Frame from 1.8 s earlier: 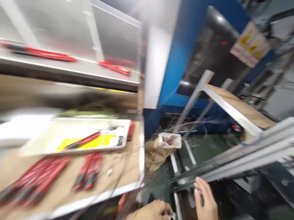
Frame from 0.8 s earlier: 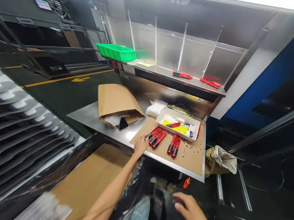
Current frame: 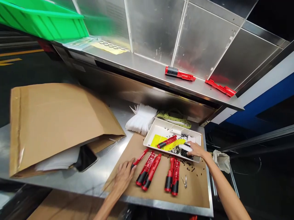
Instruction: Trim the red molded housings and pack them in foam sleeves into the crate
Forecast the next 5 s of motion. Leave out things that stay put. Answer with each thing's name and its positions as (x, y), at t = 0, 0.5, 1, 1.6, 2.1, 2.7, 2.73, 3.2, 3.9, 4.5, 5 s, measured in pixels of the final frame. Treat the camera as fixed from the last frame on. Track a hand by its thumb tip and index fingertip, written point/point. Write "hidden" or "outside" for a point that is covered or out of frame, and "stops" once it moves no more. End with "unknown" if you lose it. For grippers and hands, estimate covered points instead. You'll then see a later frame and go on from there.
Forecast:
red and black molded housing: (138, 161) (150, 168) (174, 172) (175, 167) (175, 164) (171, 167) (170, 168) (173, 168) outside outside outside
white sponge block: (186, 148) (198, 154) (192, 140) (192, 147) (192, 145) (195, 144) (191, 150) (193, 151) (174, 209) (183, 218) outside
left hand: (134, 166)/(134, 159) (148, 170)/(154, 166) (170, 170)/(181, 176) (167, 162)/(175, 157) (165, 164)/(173, 157) (169, 160)/(175, 161) (168, 160)/(174, 160) (172, 164)/(174, 157) (161, 195)/(174, 214) (167, 205)/(175, 204) (166, 194)/(172, 182)
right hand: (185, 150)/(186, 145) (208, 148)/(186, 155) (189, 157)/(189, 143) (187, 165)/(185, 153) (185, 164)/(184, 153) (193, 154)/(192, 143) (192, 155)/(191, 144) (192, 155)/(191, 145) outside outside outside

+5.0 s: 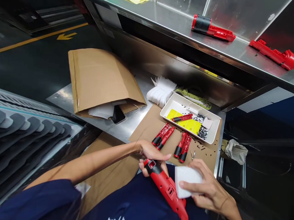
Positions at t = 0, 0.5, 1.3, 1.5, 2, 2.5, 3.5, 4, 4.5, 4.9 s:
red and black molded housing: (165, 188) (165, 188) (164, 187) (164, 189) (163, 165) (147, 123) stops
red and black molded housing: (166, 138) (166, 138) (166, 138) (166, 138) (166, 138) (166, 138) (178, 141) (186, 139) (188, 137) (190, 137)
white sponge block: (187, 182) (184, 181) (191, 194) (192, 194) (206, 177) (196, 161) (201, 119) (195, 135) (193, 139) (208, 127)
left hand: (172, 156)/(180, 150) (171, 163)/(181, 165) (170, 168)/(180, 167) (170, 167)/(175, 183) (159, 154)/(167, 154) (145, 127)/(143, 121) (178, 134)/(181, 147) (187, 134)/(192, 142) (185, 129)/(195, 143) (185, 126)/(199, 143)
right hand: (192, 188)/(178, 186) (193, 189)/(178, 191) (193, 205)/(182, 197) (193, 206)/(180, 196) (210, 191)/(201, 179) (198, 169)/(193, 157) (193, 128)/(193, 117) (200, 138)/(196, 127) (201, 139)/(196, 129) (202, 138)/(198, 128)

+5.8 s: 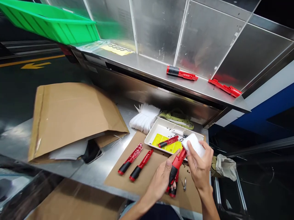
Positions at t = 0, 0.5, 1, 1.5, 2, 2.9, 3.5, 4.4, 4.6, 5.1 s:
red and black molded housing: (176, 166) (178, 166) (175, 167) (176, 166) (178, 170) outside outside (128, 167) (121, 157) (124, 159)
white sponge block: (193, 146) (198, 155) (212, 152) (197, 152) (204, 148) outside outside (198, 199) (190, 192) (194, 188)
left hand: (171, 161)/(178, 156) (172, 158)/(180, 157) (171, 153)/(183, 162) (172, 154)/(182, 163) (172, 157)/(183, 167) (168, 198)/(174, 201) (165, 200)/(167, 207) (132, 170)/(134, 162) (122, 161)/(122, 156) (173, 175)/(170, 174)
right hand: (188, 159)/(185, 149) (195, 166)/(188, 157) (204, 158)/(205, 148) (196, 158)/(191, 149) (201, 155)/(197, 145) outside outside (201, 209)/(196, 197) (191, 200)/(188, 188) (195, 195)/(194, 184)

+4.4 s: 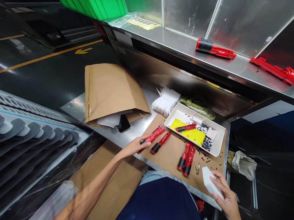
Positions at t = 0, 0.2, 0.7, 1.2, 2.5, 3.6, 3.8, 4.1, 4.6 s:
red and black molded housing: (151, 139) (144, 130) (148, 133) stops
red and black molded housing: (184, 156) (184, 156) (186, 157) (177, 156) (232, 168) hidden (268, 185) (255, 178) (248, 174)
white sponge block: (211, 182) (203, 173) (207, 171) (212, 161) (209, 152) (218, 157) (219, 153) (221, 150) (231, 155)
left hand: (153, 143)/(154, 137) (145, 134)/(145, 130) (187, 156)/(184, 154) (173, 152)/(177, 151) (188, 140)/(202, 146) (199, 153)/(204, 151) (203, 159)/(204, 149) (199, 156)/(201, 151) (191, 138)/(206, 157)
right hand: (213, 191)/(209, 180) (203, 180)/(201, 170) (208, 178)/(207, 168) (212, 166)/(212, 156) (211, 154)/(210, 144) (220, 159)/(219, 148) (221, 158)/(220, 146) (221, 156)/(219, 145) (223, 161)/(227, 150)

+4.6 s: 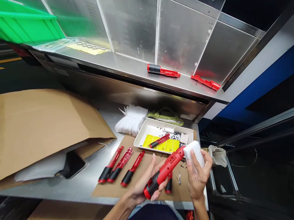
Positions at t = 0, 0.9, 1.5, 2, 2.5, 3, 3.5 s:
red and black molded housing: (164, 172) (165, 172) outside outside outside outside outside
white sponge block: (194, 155) (184, 153) (175, 198) (176, 218) outside outside hidden
left hand: (158, 153)/(178, 166) (162, 156)/(173, 159) (165, 180)/(173, 181) (169, 193)/(175, 193) (171, 198)/(176, 214) (167, 198)/outside (161, 194)/outside
right hand: (190, 163)/(189, 153) (182, 161)/(177, 152) (177, 210)/(170, 195) outside outside outside unknown

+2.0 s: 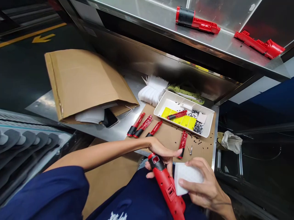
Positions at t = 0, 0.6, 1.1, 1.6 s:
red and black molded housing: (166, 186) (166, 186) (165, 186) (159, 183)
white sponge block: (187, 178) (186, 184) (192, 195) hidden
left hand: (183, 158)/(187, 160) (185, 163)/(187, 175) (182, 161)/(171, 195) (177, 157)/(167, 193)
right hand: (192, 189)/(181, 188) (193, 193)/(182, 194) (190, 199)/(181, 198) unknown

